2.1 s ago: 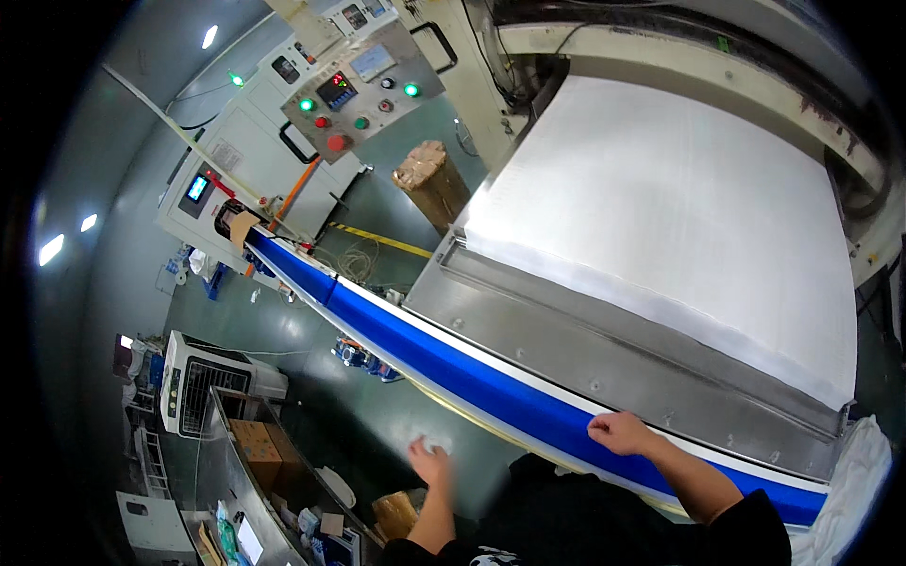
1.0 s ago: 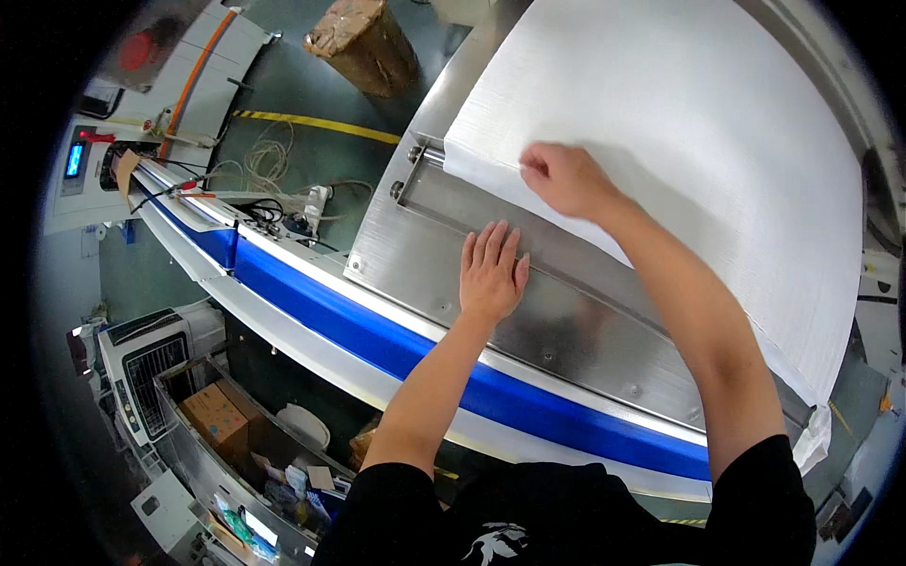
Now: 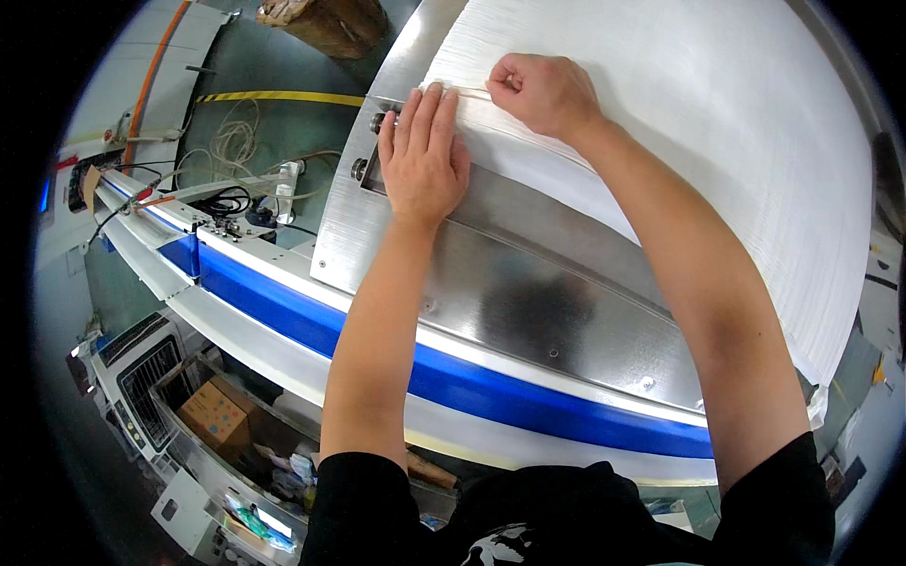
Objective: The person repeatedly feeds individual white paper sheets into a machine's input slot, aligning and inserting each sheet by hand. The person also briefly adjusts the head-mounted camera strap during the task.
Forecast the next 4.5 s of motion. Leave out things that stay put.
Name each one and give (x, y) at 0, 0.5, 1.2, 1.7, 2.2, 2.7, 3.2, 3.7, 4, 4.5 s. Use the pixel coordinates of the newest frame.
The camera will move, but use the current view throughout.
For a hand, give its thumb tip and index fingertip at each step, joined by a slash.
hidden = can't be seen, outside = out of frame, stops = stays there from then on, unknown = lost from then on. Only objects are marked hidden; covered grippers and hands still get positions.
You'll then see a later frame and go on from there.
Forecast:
long bundle of white paper sheets: (595, 191) (596, 193) (601, 192) (610, 231) (698, 284) (709, 311) (722, 313) (613, 432) (584, 431) (605, 428)
left hand: (455, 136)/(452, 94) (448, 145)/(454, 110) (453, 142)/(449, 115) (408, 163)/(434, 120) (358, 110)/(360, 106) (318, 122)/(318, 118) (296, 106)/(303, 95) (307, 337)/(302, 331) (327, 335)/(316, 330) (310, 263)/(306, 246)
right hand: (499, 86)/(502, 84) (498, 83)/(504, 81) (497, 78)/(508, 73) (668, 233)/(668, 242) (805, 347)/(795, 356) (803, 385)/(804, 380) (825, 411)/(828, 398) (772, 467)/(771, 463) (763, 471)/(762, 472) (738, 472)/(740, 459)

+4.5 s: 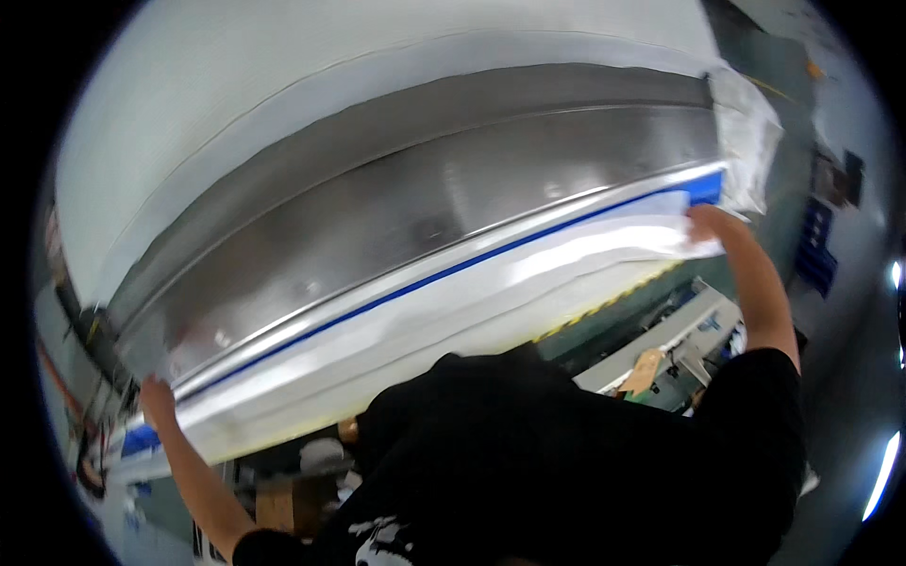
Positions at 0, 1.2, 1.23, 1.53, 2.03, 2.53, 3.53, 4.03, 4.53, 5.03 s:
long bundle of white paper sheets: (432, 314) (209, 425) (209, 425) (209, 425) (209, 425) (209, 425) hidden hidden hidden hidden
long bundle of white paper sheets: (389, 78) (389, 78) (389, 78) (389, 78) (161, 204) (168, 193) (307, 129) (445, 93) (419, 118) (419, 111)
left hand: (162, 383)/(155, 376) (159, 282)/(142, 277) (160, 282)/(143, 277) (173, 276)/(155, 270) (133, 287)/(111, 283) (108, 277)/(91, 270) (116, 292)/(114, 266) (101, 304)/(102, 297) (102, 312)/(102, 305) (80, 370)/(80, 345)
right hand: (697, 239)/(690, 221) (133, 225)/(141, 211) (120, 233)/(126, 219) (95, 239)/(100, 231) (93, 233)/(97, 221) (92, 229)/(97, 220) (470, 26)/(504, 50) (692, 56)/(698, 70) (724, 90)/(716, 80) (781, 125)/(773, 109)

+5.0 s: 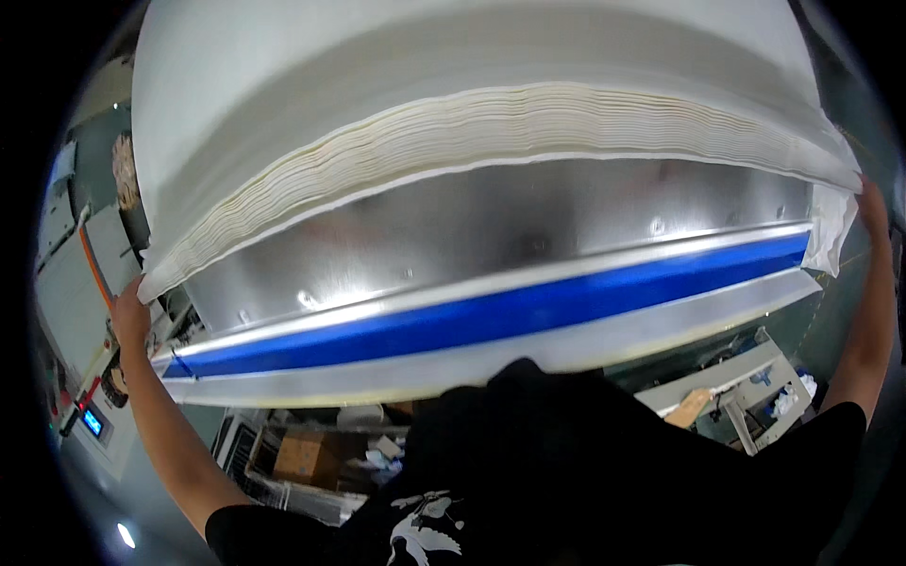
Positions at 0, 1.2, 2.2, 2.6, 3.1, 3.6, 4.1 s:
long bundle of white paper sheets: (503, 127) (476, 312) (312, 348) stops
long bundle of white paper sheets: hidden (451, 62) (451, 62) (451, 62) (451, 62) (235, 176) (237, 176)
left hand: (140, 299)/(143, 278) (230, 341)/(222, 337) (232, 228)/(215, 222) (232, 232)/(216, 224) (228, 235)/(210, 227) (185, 221)/(166, 213) (189, 227)/(176, 220)
right hand: (857, 189)/(852, 170) (782, 280)/(781, 263) (403, 178)/(412, 168) (172, 200)/(177, 194) (172, 192)/(178, 181) (173, 182)/(177, 174) (173, 182)/(179, 173)

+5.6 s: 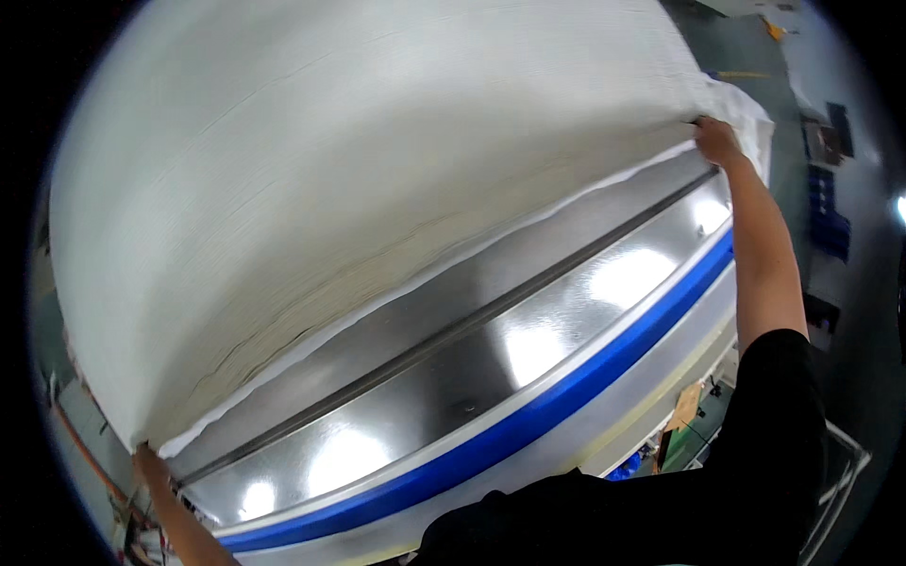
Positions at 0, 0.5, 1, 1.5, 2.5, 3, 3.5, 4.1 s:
long bundle of white paper sheets: (425, 248) (392, 296) (473, 433) (456, 450) (429, 442) stops
left hand: (147, 452)/(144, 443) (133, 488)/(128, 470) (257, 557)/(257, 547) (260, 539)/(254, 539) (276, 517)/(266, 509) (404, 478)/(394, 469) (474, 469)/(469, 459) (468, 507)/(462, 499)
right hand: (701, 136)/(696, 125) (762, 130)/(755, 113) (751, 254)/(744, 247) (743, 261)/(743, 260) (676, 290)/(677, 278) (588, 344)/(584, 339) (503, 463)/(499, 457) (486, 491)/(481, 484)

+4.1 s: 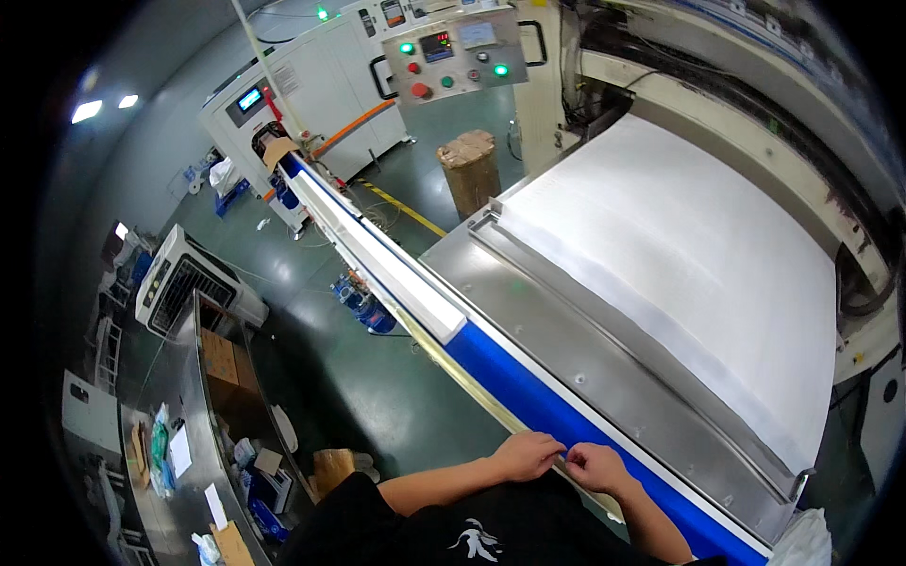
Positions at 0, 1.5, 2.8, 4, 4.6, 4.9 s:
left hand: (556, 456)/(560, 451) (388, 545)/(398, 539) (383, 554)/(384, 564) (478, 542)/(495, 529) (465, 491)/(464, 500) (466, 488)/(471, 495)
right hand: (570, 467)/(572, 463) (460, 505)/(470, 506) (528, 541)/(520, 526) (492, 552)/(507, 543) (493, 517)/(489, 522) (479, 524)/(483, 514)

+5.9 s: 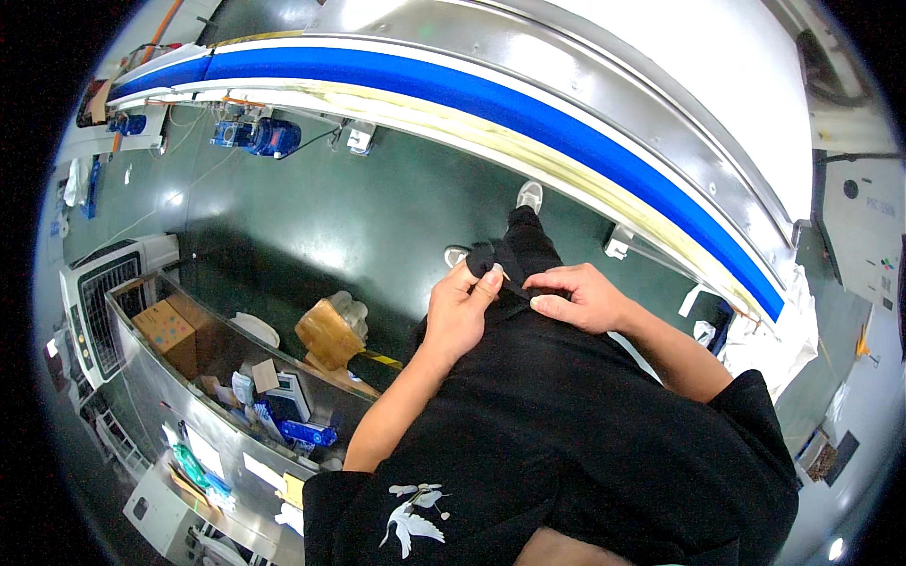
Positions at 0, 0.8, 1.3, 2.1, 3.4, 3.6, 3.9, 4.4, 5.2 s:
left hand: (499, 274)/(502, 272) (503, 318)/(494, 320) (523, 311)/(519, 314) (527, 311)/(527, 309) (470, 265)/(478, 300) (464, 272)/(472, 309) (462, 245)/(475, 278) (421, 221)/(422, 255) (442, 234)/(431, 230)
right hand: (537, 308)/(527, 288) (547, 317)/(539, 295) (545, 320)/(533, 296) (545, 323)/(542, 289) (530, 319)/(530, 303) (530, 323)/(530, 303) (519, 323)/(517, 295) (557, 328)/(552, 302) (657, 236)/(645, 248)

